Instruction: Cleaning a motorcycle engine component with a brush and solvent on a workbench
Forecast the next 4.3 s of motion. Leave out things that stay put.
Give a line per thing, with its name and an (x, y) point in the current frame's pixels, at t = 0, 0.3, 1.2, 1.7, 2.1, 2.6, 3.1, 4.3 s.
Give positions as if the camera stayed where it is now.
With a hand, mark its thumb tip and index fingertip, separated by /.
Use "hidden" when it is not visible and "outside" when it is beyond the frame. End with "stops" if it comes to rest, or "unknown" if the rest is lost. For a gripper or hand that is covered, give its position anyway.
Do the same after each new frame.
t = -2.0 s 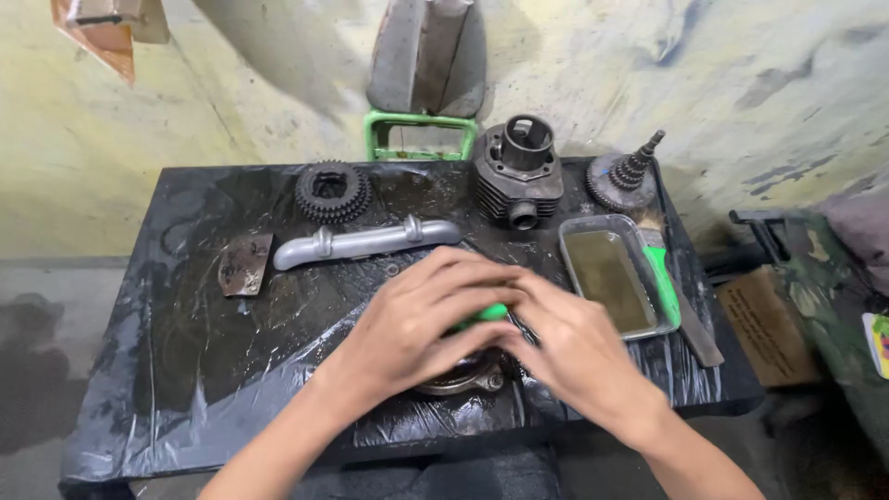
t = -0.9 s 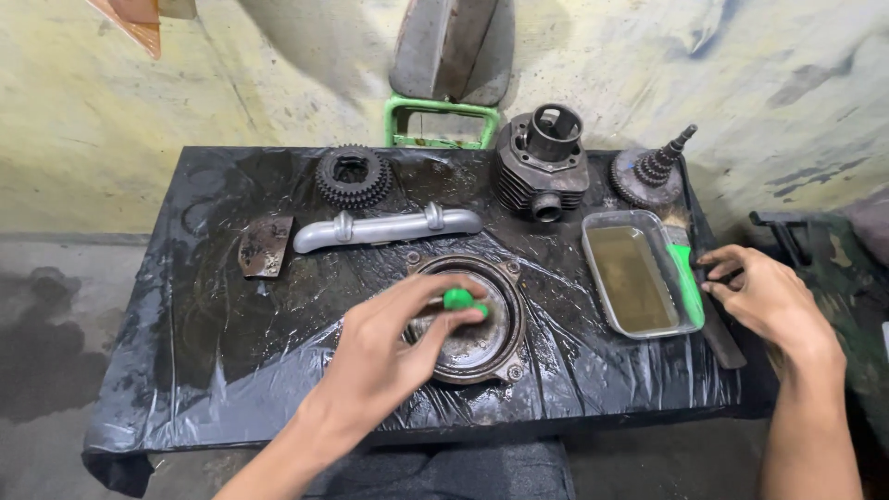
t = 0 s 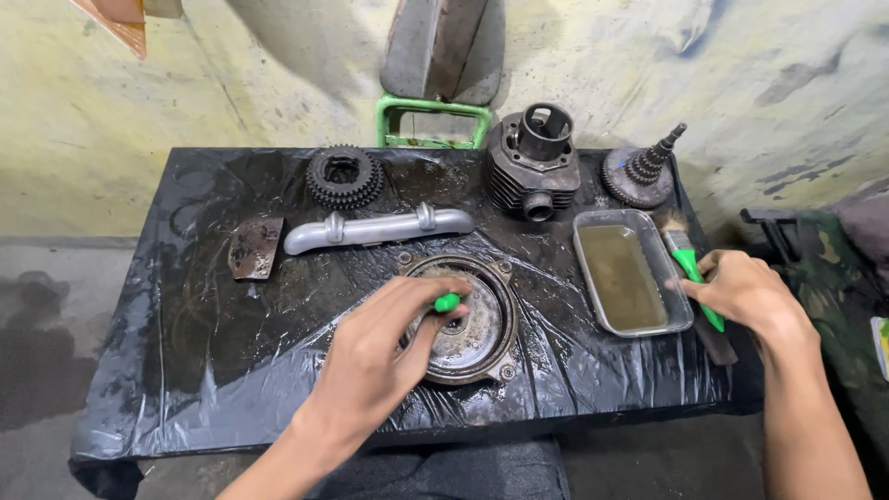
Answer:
stepped gear shaft: (645, 167) (645, 167) (643, 170) (634, 175) (619, 184) (621, 171) stops
right hand: (671, 284)/(695, 286) (698, 261)/(712, 258) (640, 154)/(662, 134) (638, 155)/(638, 153) (620, 167)/(615, 164) (604, 136)/(625, 96) (509, 135)/(538, 109) (516, 155)/(556, 100)

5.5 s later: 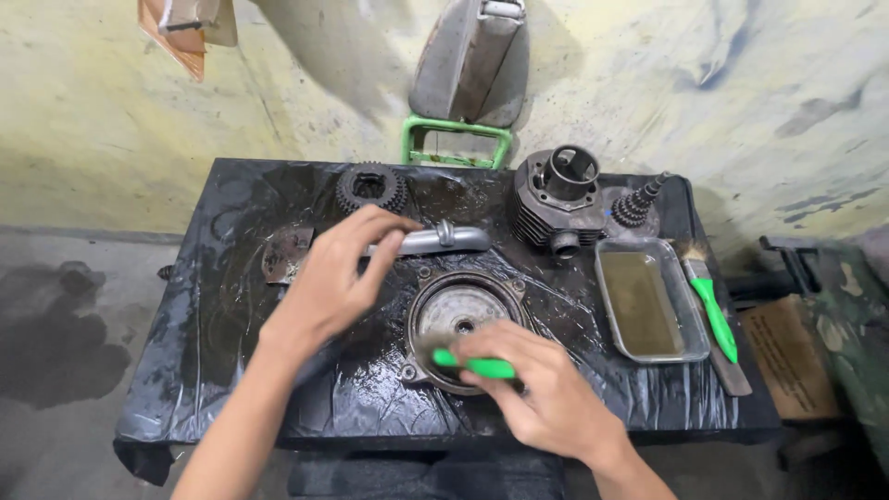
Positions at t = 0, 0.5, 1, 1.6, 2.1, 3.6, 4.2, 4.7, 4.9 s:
green-handled brush: (465, 362) (484, 342) (473, 323) (490, 345) (482, 308) (480, 342) (487, 331) (484, 290) (471, 308)
left hand: (400, 235)/(418, 235) (343, 204)/(336, 194) (302, 223)/(297, 214) (314, 220)/(305, 227) (327, 236)/(320, 221) (328, 268)/(332, 238) (326, 263)/(331, 235) (340, 265)/(330, 237) (329, 268)/(334, 238)
right hand: (465, 373)/(451, 360) (487, 351)/(483, 344) (472, 333)/(466, 322) (495, 357)/(486, 341) (477, 319)/(473, 307) (487, 349)/(470, 344) (494, 339)/(479, 330) (483, 298)/(476, 291) (477, 318)/(467, 309)

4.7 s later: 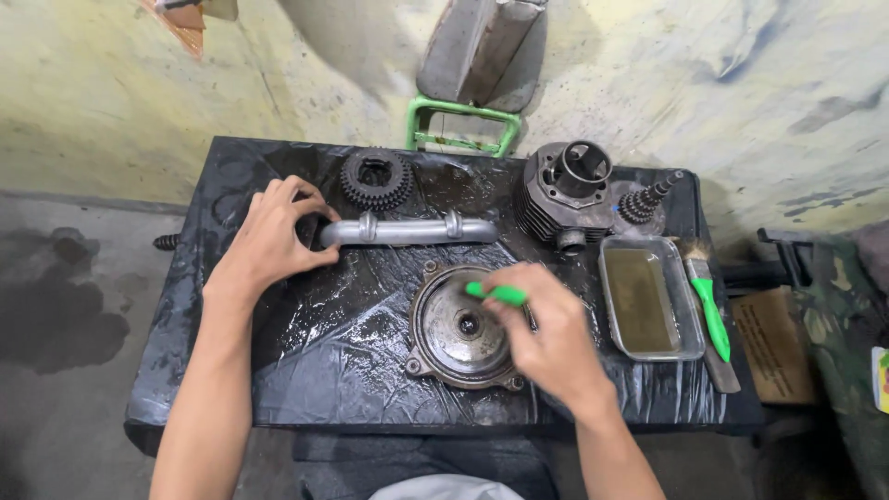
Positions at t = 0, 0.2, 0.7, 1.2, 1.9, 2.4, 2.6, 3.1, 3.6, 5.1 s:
green-handled brush: (490, 292) (477, 311) (484, 310) (503, 304) (507, 308) (467, 311) (496, 327) (489, 300) (477, 302) (493, 338)
left hand: (342, 254)/(332, 225) (331, 257)/(337, 226) (341, 254)/(351, 223) (353, 258)/(363, 218) (355, 254)/(365, 223) (356, 217)/(352, 205) (354, 216)/(352, 211) (360, 216)/(356, 211) stops
right hand: (489, 300)/(482, 292) (482, 321)/(473, 311) (491, 317)/(481, 312) (509, 307)/(503, 310) (514, 313)/(507, 314) (484, 317)/(458, 308) (501, 330)/(489, 328) (493, 310)/(481, 303) (477, 312)/(465, 307) (491, 344)/(478, 344)

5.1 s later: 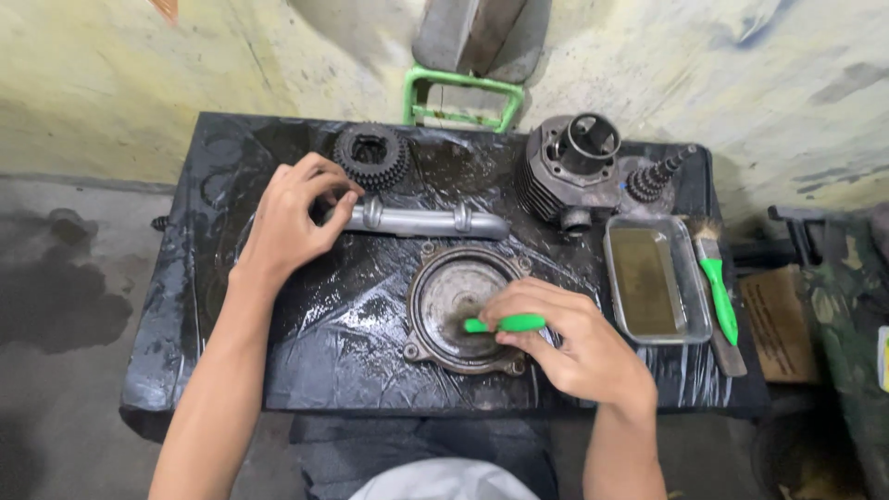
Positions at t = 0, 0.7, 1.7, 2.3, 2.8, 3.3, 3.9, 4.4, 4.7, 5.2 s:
green-handled brush: (495, 325) (501, 317) (448, 323) (501, 277) (492, 275) (443, 320) (466, 261) (486, 284) (525, 313) (460, 327)
right hand: (492, 331)/(479, 331) (498, 321)/(490, 325) (448, 324)/(439, 324) (503, 285)/(491, 279) (496, 276)/(488, 275) (443, 329)/(441, 321) (471, 271)/(456, 277) (500, 292)/(476, 301) (576, 341)/(519, 316) (463, 332)/(453, 324)

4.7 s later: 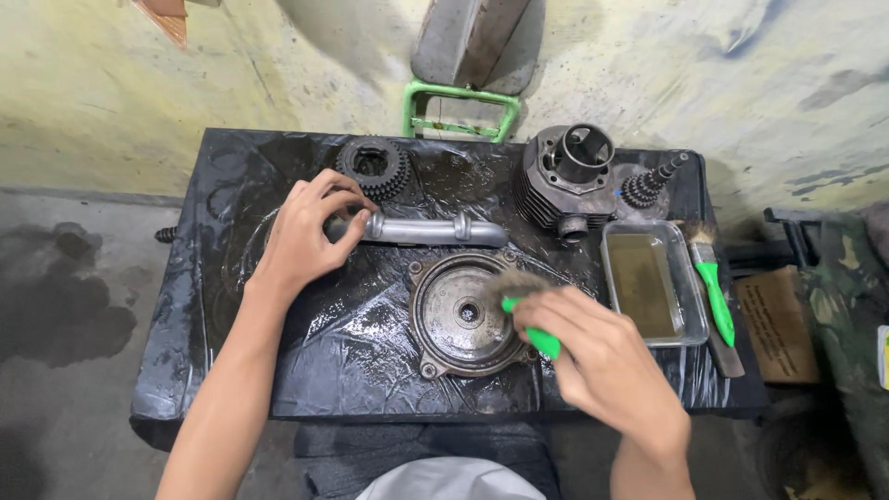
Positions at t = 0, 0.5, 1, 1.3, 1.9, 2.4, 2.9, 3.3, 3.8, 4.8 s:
green-handled brush: (525, 319) (463, 333) (454, 323) (484, 347) (491, 350) (532, 322) (573, 301) (592, 294) (589, 323) (614, 286)
right hand: (575, 345)/(519, 322) (465, 339)/(455, 331) (464, 333)/(456, 335) (492, 353)/(486, 348) (498, 350)/(484, 346) (537, 312)/(530, 317) (580, 287)/(581, 284) (605, 289)/(602, 286) (609, 320)/(601, 313) (647, 290)/(642, 288)

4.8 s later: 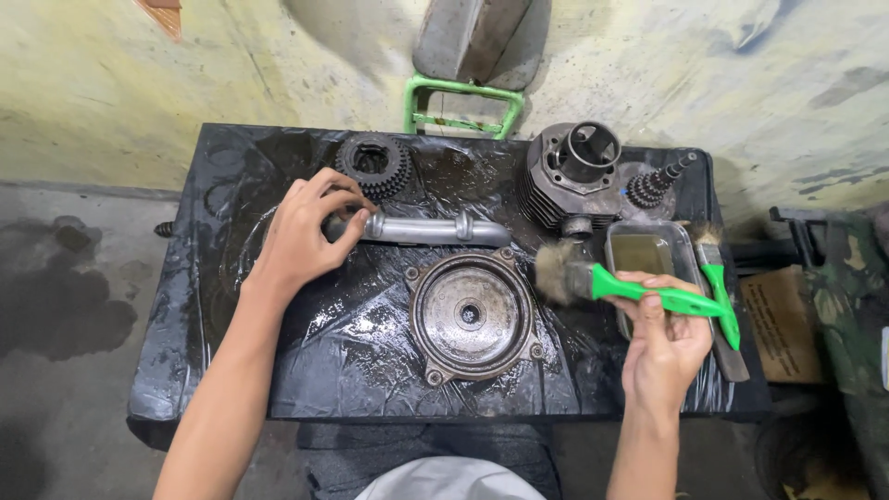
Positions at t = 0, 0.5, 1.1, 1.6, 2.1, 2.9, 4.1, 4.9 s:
green-handled brush: (621, 287) (609, 301) (596, 294) (572, 266) (552, 261) (523, 262) (479, 312) (490, 287)
right hand: (655, 293)/(649, 290) (639, 297)/(635, 289) (620, 289)/(615, 287) (595, 268)/(590, 265) (565, 261)/(560, 259) (531, 265)/(528, 266) (495, 320)/(470, 317) (490, 298)/(479, 294)

